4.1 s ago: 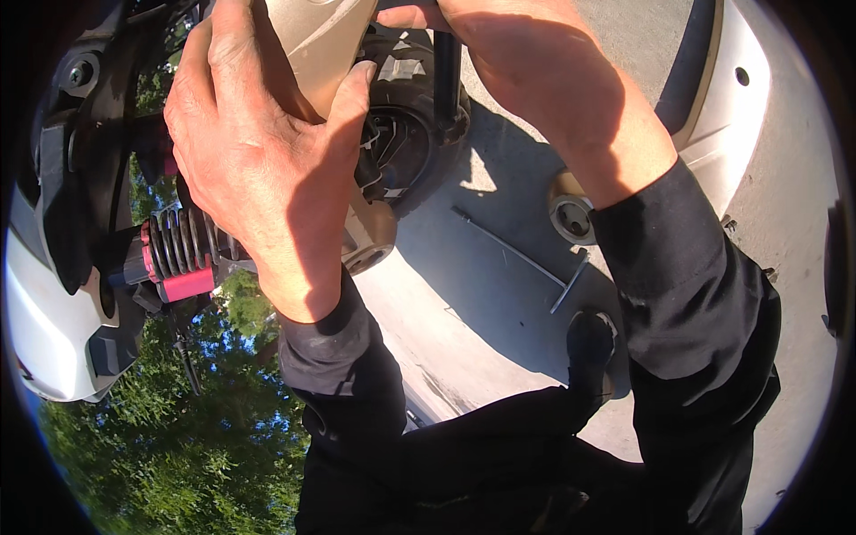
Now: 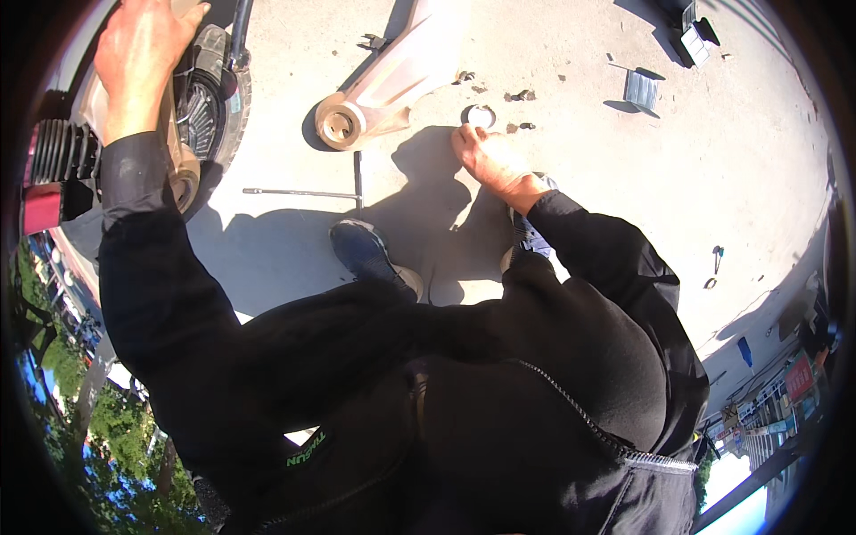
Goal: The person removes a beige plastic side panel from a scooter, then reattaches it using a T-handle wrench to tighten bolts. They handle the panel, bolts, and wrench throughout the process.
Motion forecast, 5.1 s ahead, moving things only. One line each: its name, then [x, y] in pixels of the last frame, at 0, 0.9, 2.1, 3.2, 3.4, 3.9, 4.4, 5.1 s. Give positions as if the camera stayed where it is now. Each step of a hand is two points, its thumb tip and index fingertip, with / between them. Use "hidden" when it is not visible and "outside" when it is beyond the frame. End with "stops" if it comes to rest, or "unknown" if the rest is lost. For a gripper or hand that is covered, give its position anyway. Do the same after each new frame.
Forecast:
beige plastic side panel: hidden [98, 87] [106, 87] [102, 88] [101, 91] [98, 90] [97, 92] [107, 107]
right hand: [470, 148]/[468, 138] outside outside outside outside outside outside [238, 31]/[249, 22]

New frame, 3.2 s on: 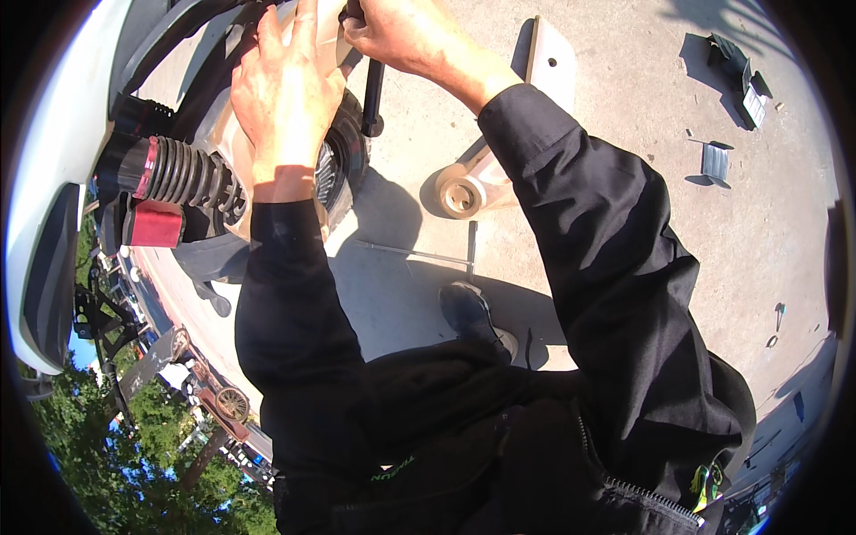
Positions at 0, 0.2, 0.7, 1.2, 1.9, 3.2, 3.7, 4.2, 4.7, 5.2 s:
metal T-handle socket wrench: [423, 254] [423, 254] [423, 254] [423, 254] [423, 254] [544, 164] [483, 89] [464, 77] [464, 65] [471, 51]
beige plastic side panel: [241, 136] [239, 139] [240, 137] [239, 139] [244, 146] [323, 45] [302, 65] stops
left hand: [344, 24]/outside [339, 30]/outside [347, 11]/outside [365, 21]/outside [336, 48]/outside [336, 61]/outside [334, 70]/outside stops
right hand: [368, 11]/outside [361, 7]/outside [361, 7]/outside [354, 10]/outside [368, 102]/[374, 92] [619, 233]/[597, 199] [556, 163]/[536, 129] [545, 157]/[534, 106] [568, 145]/[540, 96] [570, 121]/[545, 78]

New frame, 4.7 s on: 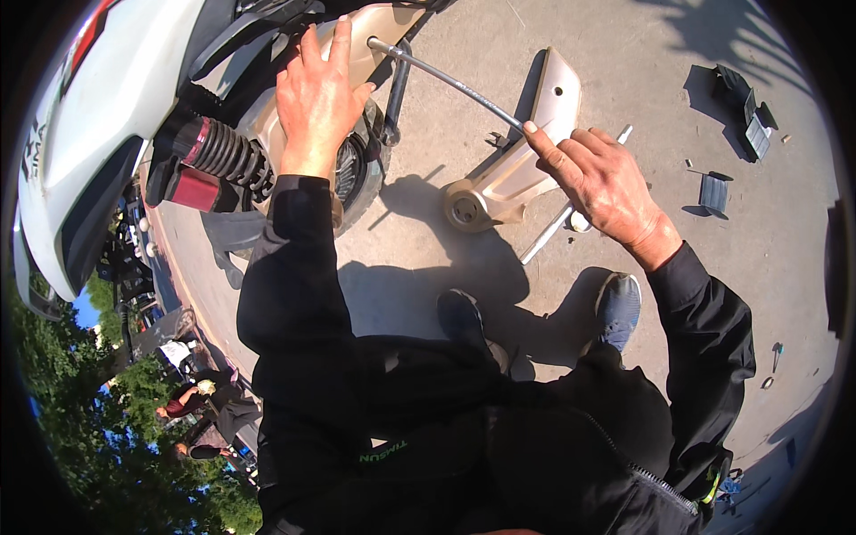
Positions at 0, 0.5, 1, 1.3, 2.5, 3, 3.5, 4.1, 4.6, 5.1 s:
metal T-handle socket wrench: [468, 91] [475, 79] [473, 90] [476, 97] [496, 102] [496, 93] [499, 90] [503, 81] [499, 91] [502, 82]
beige plastic side panel: [337, 78] [338, 80] [313, 101] [326, 114] stops
left hand: [364, 83]/[347, 19] [364, 84]/[350, 20] [394, 98]/[395, 87] [397, 40]/[434, 45] [405, 35]/[424, 43] [398, 29]/[417, 39] [388, 26]/[406, 33] stops
right hand: [557, 166]/[528, 120] [558, 144]/[536, 105] [545, 139]/[525, 123] [554, 133]/[524, 133] [587, 177]/[602, 150] [585, 181]/[600, 148] [605, 168]/[631, 128] [588, 155]/[578, 155] [593, 161]/[601, 154] [607, 159]/[618, 133]

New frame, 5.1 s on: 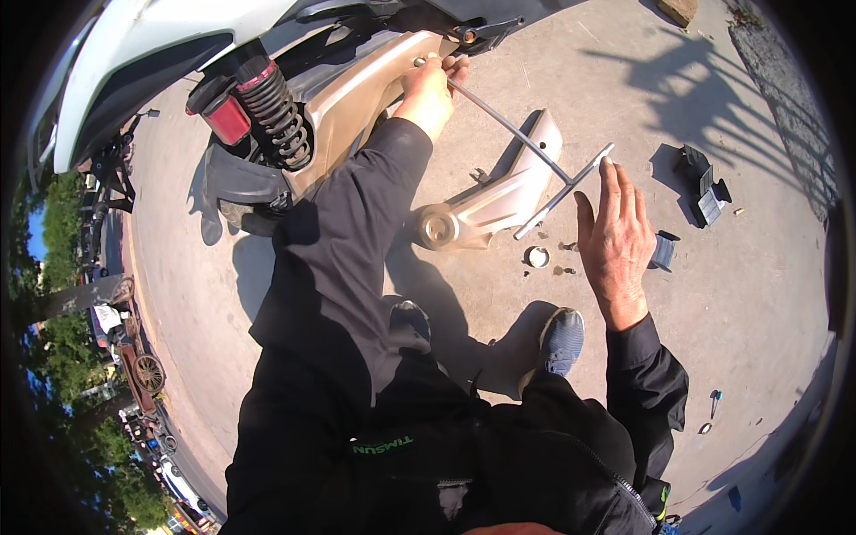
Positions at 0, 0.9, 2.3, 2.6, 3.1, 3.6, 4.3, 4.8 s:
metal T-handle socket wrench: [506, 123] [492, 105] [505, 349] [439, 311] [440, 314] [446, 311] [448, 305] [460, 357]
beige plastic side panel: [353, 104] [353, 104] [362, 151] [327, 160] [299, 154] [298, 177] [319, 183] [318, 199]
left hand: [433, 54]/[439, 60] [462, 108]/[471, 119] [333, 222]/[325, 210] [321, 211]/[317, 192] [296, 207]/[290, 189] [297, 205]/[297, 189] [323, 206]/[317, 190] [413, 287]/[424, 273]
right hand: [575, 193]/[587, 175] [558, 145]/[532, 156] [533, 387]/[535, 383] [476, 325]/[478, 331] [487, 334]/[483, 334] [497, 334]/[494, 337] [490, 319]/[487, 326] [489, 386]/[492, 386]

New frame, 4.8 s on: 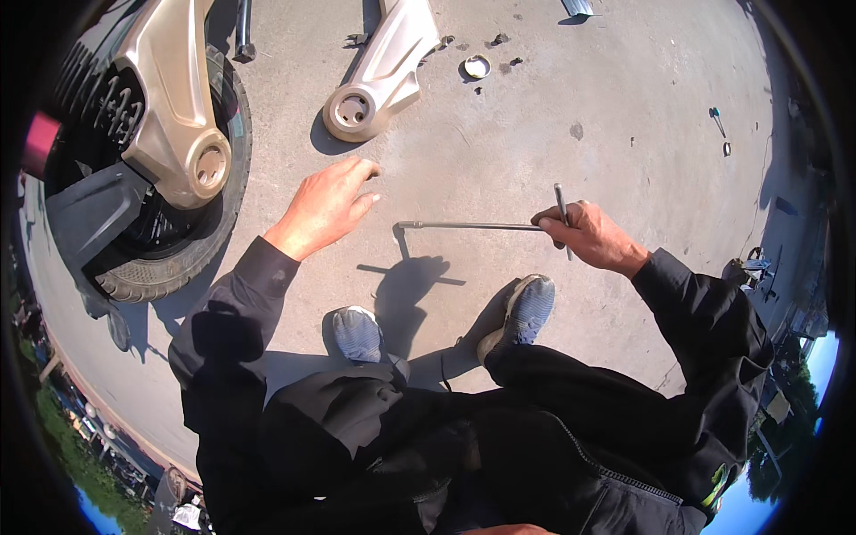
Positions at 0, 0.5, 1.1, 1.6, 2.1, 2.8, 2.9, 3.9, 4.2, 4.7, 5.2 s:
metal T-handle socket wrench: [484, 225] [506, 257] [526, 224] [404, 210] [433, 225] [318, 218] [311, 222] [310, 228] [305, 224] [309, 222] [312, 219]
beige plastic side panel: [171, 100] [171, 100] [171, 100] [171, 100] [171, 100] [171, 100] [171, 100] [159, 167] [161, 174] stops
small dark bolt: hidden [489, 31] [381, 93] [235, 234] [261, 205] hidden hidden [177, 238] [169, 231] stops
left hand: [371, 192]/[370, 169] [490, 40]/[488, 27] [435, 123]/[434, 117] [218, 241]/[236, 220] [244, 208]/[265, 199] [171, 254]/[193, 225] [165, 259]/[187, 227] [187, 215]/[150, 204] [184, 204]/[155, 193] [169, 211]/[151, 196] [169, 212]/[147, 199]
right hand: [543, 223]/[542, 226] [539, 285]/[541, 274] [580, 241]/[568, 233] [527, 232]/[500, 213] [538, 262]/[515, 235] [403, 206]/[390, 206] [394, 211]/[381, 211] [401, 209]/[390, 211] [404, 205]/[394, 210] [408, 205]/[397, 209] [412, 204]/[400, 209]

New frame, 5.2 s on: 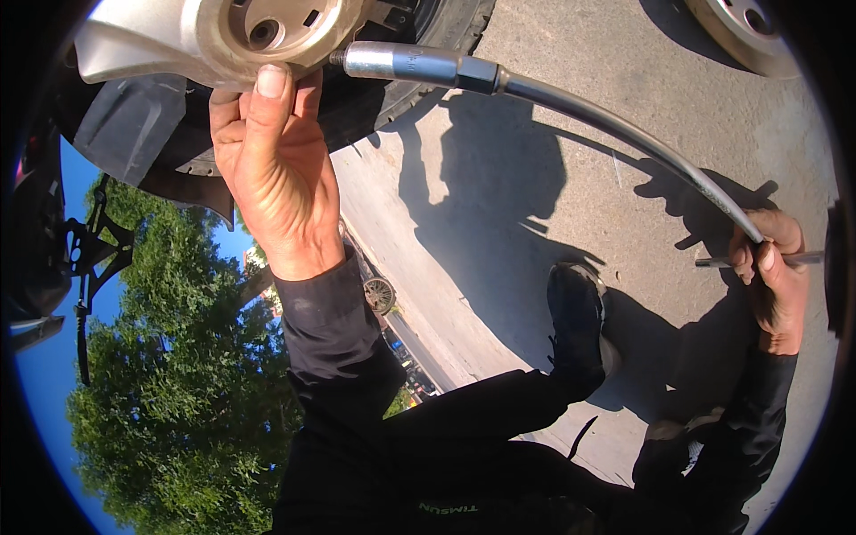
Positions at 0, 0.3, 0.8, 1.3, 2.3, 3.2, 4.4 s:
metal T-handle socket wrench: [609, 120] [615, 114] [566, 77] [574, 82] [543, 151] [689, 158] [703, 109]
small dark bolt: [337, 58] [349, 44] [296, 38] [282, 32] hidden hidden hidden
left hand: [266, 76]/[240, 49] [266, 83]/[239, 53] [283, 69]/[237, 45] [289, 63]/[250, 40] [325, 106]/[424, 96] [588, 13]/[698, 88] outside/[626, 4]
right hand: [761, 248]/[738, 215] [762, 245]/[737, 212] [737, 220]/[713, 181] [734, 230]/[711, 191] [732, 350]/[688, 272] unknown

